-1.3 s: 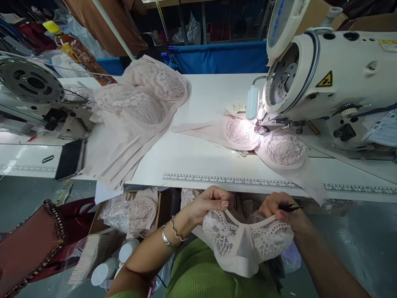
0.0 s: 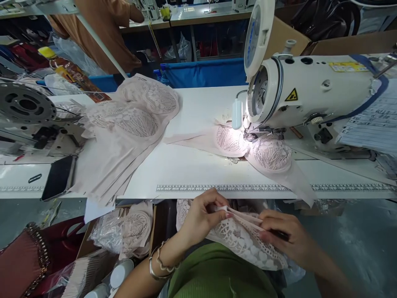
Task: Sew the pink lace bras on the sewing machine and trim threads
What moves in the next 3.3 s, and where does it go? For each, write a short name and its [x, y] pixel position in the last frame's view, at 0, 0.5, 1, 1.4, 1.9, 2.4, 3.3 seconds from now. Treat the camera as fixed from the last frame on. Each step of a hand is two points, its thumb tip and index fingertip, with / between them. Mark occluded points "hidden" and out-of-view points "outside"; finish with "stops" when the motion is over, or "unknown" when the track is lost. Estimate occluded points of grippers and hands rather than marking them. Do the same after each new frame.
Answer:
pink lace bra: [245, 235] [235, 217] [238, 216] [243, 219] [252, 223] [256, 222] [252, 224]
black thread snips: [278, 234] [287, 220] [275, 221] [266, 223] [282, 213] [280, 214] [262, 207]
left hand: [234, 212]/[227, 211] [218, 199]/[213, 201] [218, 201]/[213, 202] [255, 231]/[251, 228] [248, 212]/[242, 219] [251, 215]/[244, 213] [256, 211]/[256, 218]
right hand: [260, 229]/[266, 243] [272, 210]/[276, 221] [271, 202]/[270, 208] [255, 220]/[257, 227] [264, 208]/[266, 217] [261, 205]/[273, 213] [253, 205]/[254, 208]

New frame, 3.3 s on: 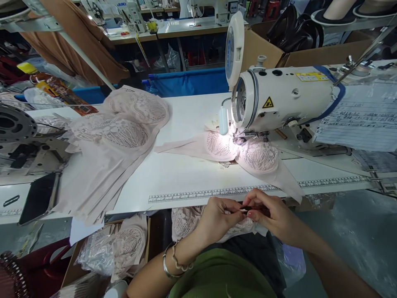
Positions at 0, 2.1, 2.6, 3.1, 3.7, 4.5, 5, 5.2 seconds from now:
pink lace bra: [243, 227] [205, 227] [206, 221] stops
black thread snips: [253, 209] [243, 213] [270, 225] [260, 189] [252, 157] [248, 154] [250, 155] [251, 156]
left hand: [248, 213]/[249, 220] [192, 216]/[190, 222] [228, 190]/[224, 194] [226, 155]/[227, 159] [224, 153]/[231, 151] [224, 145]/[231, 144] [239, 162]/[234, 150] [232, 159]/[234, 148]
right hand: [244, 207]/[246, 210] [236, 216]/[238, 217] [271, 222]/[270, 230] [251, 143]/[254, 145] [254, 154]/[237, 148] [248, 151]/[245, 152] [246, 145]/[246, 147] [252, 152]/[239, 148]

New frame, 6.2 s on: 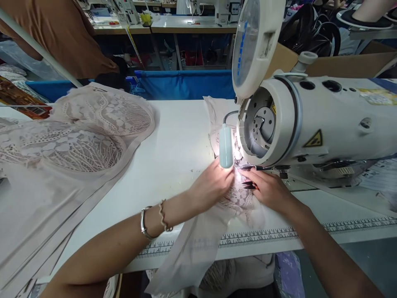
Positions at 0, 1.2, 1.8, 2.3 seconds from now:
pink lace bra: [231, 174] [222, 166] [221, 162] [217, 156]
black thread snips: [249, 185] [257, 196] [256, 192] [256, 192]
left hand: [226, 174]/[234, 177] [221, 175]/[227, 183] [224, 174]/[223, 185] [235, 183]/[231, 176]
right hand: [257, 182]/[238, 171] [259, 181]/[240, 182] [258, 179]/[237, 177] [258, 180]/[239, 180]

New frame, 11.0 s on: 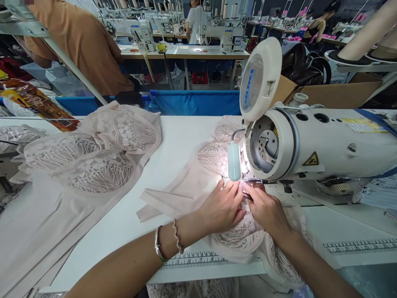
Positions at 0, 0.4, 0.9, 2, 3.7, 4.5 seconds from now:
pink lace bra: [257, 229] [257, 228] [252, 217] [247, 218] [246, 203] [247, 205]
black thread snips: [247, 196] [254, 200] [248, 192] [265, 216] [259, 199] [267, 211]
left hand: [246, 209]/[242, 190] [245, 211]/[245, 199] [232, 196]/[235, 200] [242, 208]/[250, 200] [247, 211]/[240, 192] [249, 214]/[242, 192]
right hand: [252, 192]/[242, 183] [256, 195]/[246, 189] [250, 189]/[243, 189] [259, 207]/[263, 215] [261, 191]/[243, 187] [277, 207]/[250, 196]

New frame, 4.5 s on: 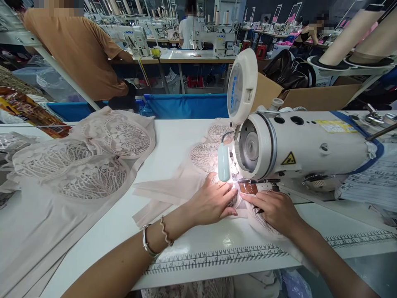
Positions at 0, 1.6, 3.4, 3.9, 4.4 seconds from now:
pink lace bra: [210, 149] [161, 144] outside outside outside
pink lace bra: [239, 205] [239, 192] stops
black thread snips: [259, 210] hidden hidden hidden outside
left hand: [241, 214]/[234, 193] [127, 118]/[143, 113] outside/[162, 252] outside outside
right hand: [269, 206]/[243, 196] [186, 206]/[194, 217] [193, 240]/[195, 244] unknown

